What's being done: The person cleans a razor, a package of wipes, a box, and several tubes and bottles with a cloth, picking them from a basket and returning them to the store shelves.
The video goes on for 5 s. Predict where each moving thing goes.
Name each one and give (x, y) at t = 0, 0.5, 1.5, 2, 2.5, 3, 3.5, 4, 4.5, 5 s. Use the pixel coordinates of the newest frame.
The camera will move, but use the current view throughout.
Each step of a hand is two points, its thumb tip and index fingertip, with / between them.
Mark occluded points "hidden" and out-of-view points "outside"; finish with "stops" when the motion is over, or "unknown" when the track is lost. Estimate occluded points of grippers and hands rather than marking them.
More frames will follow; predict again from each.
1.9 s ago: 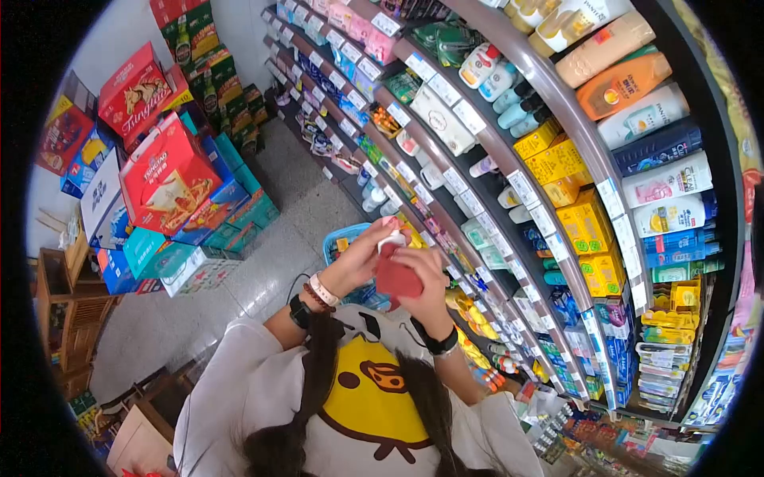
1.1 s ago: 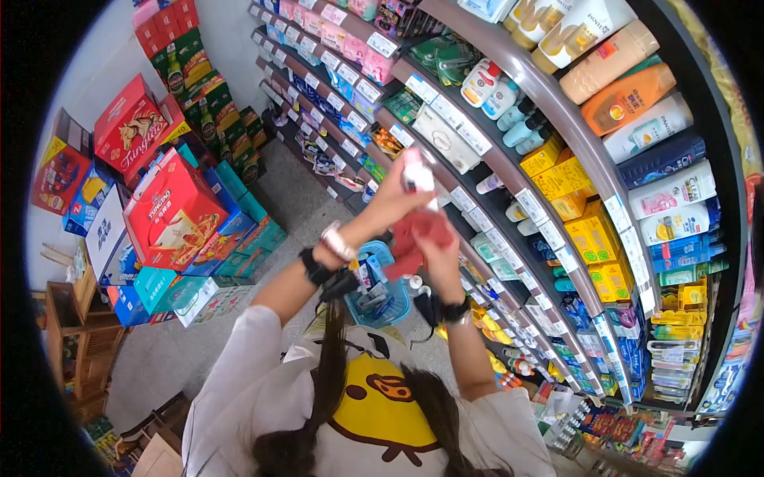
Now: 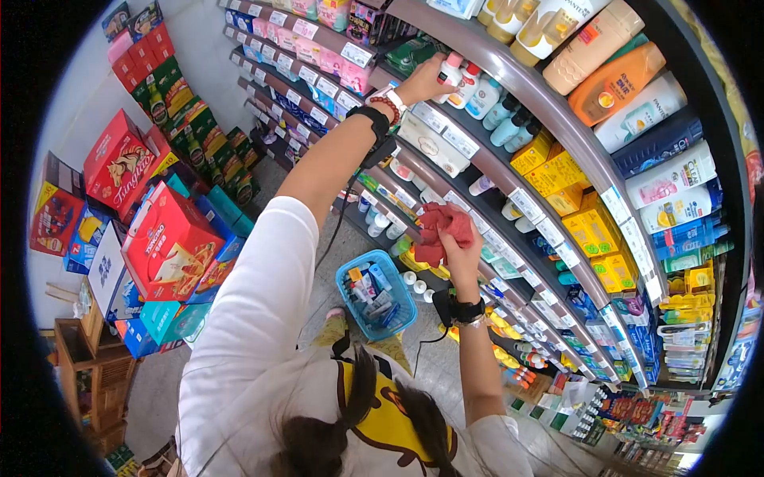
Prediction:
red cloth: (441, 230) (428, 243) (379, 289) (370, 297) (398, 278) (442, 321) (485, 301) (514, 305) (506, 308) (509, 316)
white bottle with red cap: hidden hidden hidden (359, 288) (388, 254) (424, 274) (440, 294) (458, 301) (453, 311) (466, 337)
left hand: (458, 90)/(448, 57) (427, 107)/(406, 68) (365, 299)/(361, 301) (366, 290)/(361, 292) (383, 272)/(386, 243) (424, 288)/(417, 255) (458, 309)/(448, 271) (456, 297)/(463, 284) (445, 308)/(456, 287) (461, 352)/(458, 307)
right hand: (440, 231)/(449, 208) (427, 238)/(433, 222) (365, 296)/(365, 292) (367, 299)/(367, 292) (398, 279)/(398, 254) (452, 323)/(448, 270) (469, 305)/(497, 284) (519, 309)/(509, 279) (504, 309)/(499, 285) (492, 328)/(496, 292)

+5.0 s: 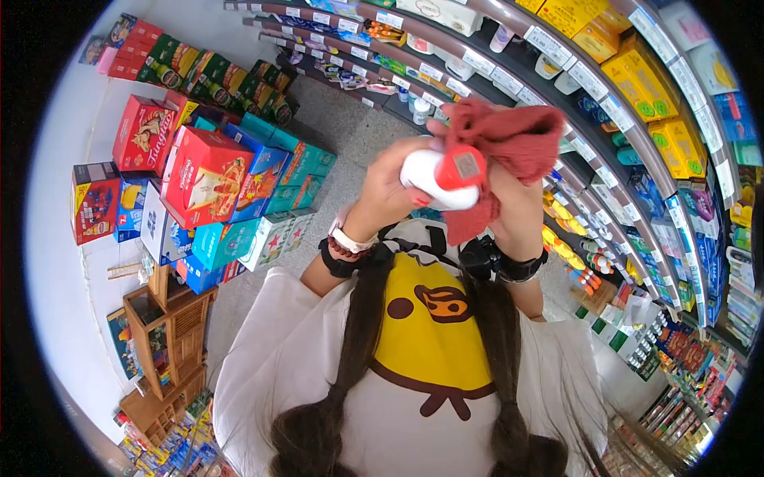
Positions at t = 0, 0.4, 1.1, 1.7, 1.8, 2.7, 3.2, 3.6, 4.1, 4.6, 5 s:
red cloth: (504, 145) (523, 163) (507, 150) (508, 152) (496, 152) (491, 152) (415, 208) (436, 211) (423, 231) (443, 190) (442, 152)
white bottle with red cap: (442, 176) (438, 159) (427, 143) (409, 127) (421, 133) (413, 154) (405, 137) (406, 141) (404, 140) (417, 166) (425, 100)
left hand: (427, 194)/(431, 139) (423, 185)/(430, 130) (427, 164)/(420, 121) (390, 115)/(419, 109) (406, 124)/(427, 115) (374, 117)/(430, 141) (375, 115)/(411, 135) (370, 109)/(408, 127) (362, 109)/(406, 113) (403, 133)/(425, 128) (421, 101)/(421, 76)
right hand: (474, 161)/(482, 115) (536, 167)/(512, 103) (475, 153)/(488, 123) (498, 147)/(501, 124) (474, 149)/(483, 123) (470, 152)/(493, 120) (405, 215)/(400, 186) (417, 215)/(424, 192) (407, 232)/(407, 213) (429, 204)/(433, 165) (432, 150)/(443, 111)

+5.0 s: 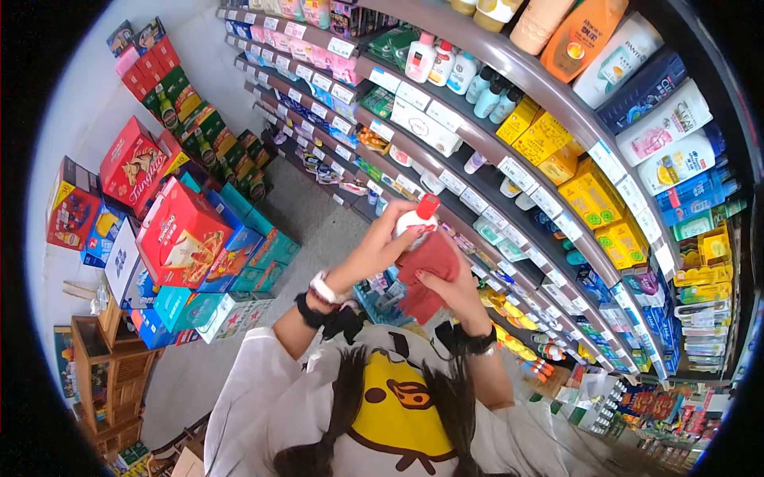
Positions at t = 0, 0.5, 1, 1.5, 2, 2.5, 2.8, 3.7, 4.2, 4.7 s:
red cloth: (429, 272) (437, 123) (439, 98) (442, 93) (431, 108) (432, 118) (401, 256) (380, 290) (388, 276) (390, 285)
white bottle with red cap: (414, 223) (450, 85) (447, 69) (448, 67) (445, 72) stops
pale pink and white tube: hidden hidden hidden hidden hidden hidden hidden (372, 280) (378, 266) (373, 255)
left hand: (418, 230)/(420, 208) (442, 87)/(432, 71) (434, 75)/(433, 60) (434, 73)/(432, 60) (423, 88)/(427, 73) (418, 105)/(420, 94) (395, 262)/(400, 259) (377, 289)/(373, 290) (386, 277)/(384, 278) (379, 251)/(387, 260)
right hand: (421, 270)/(432, 238) (429, 109)/(454, 98) (431, 88)/(453, 79) (435, 87)/(449, 77) (424, 99)/(452, 89) (419, 121)/(451, 102) (398, 255)/(401, 241) (374, 291)/(375, 287) (381, 280)/(383, 276) (389, 303)/(390, 274)

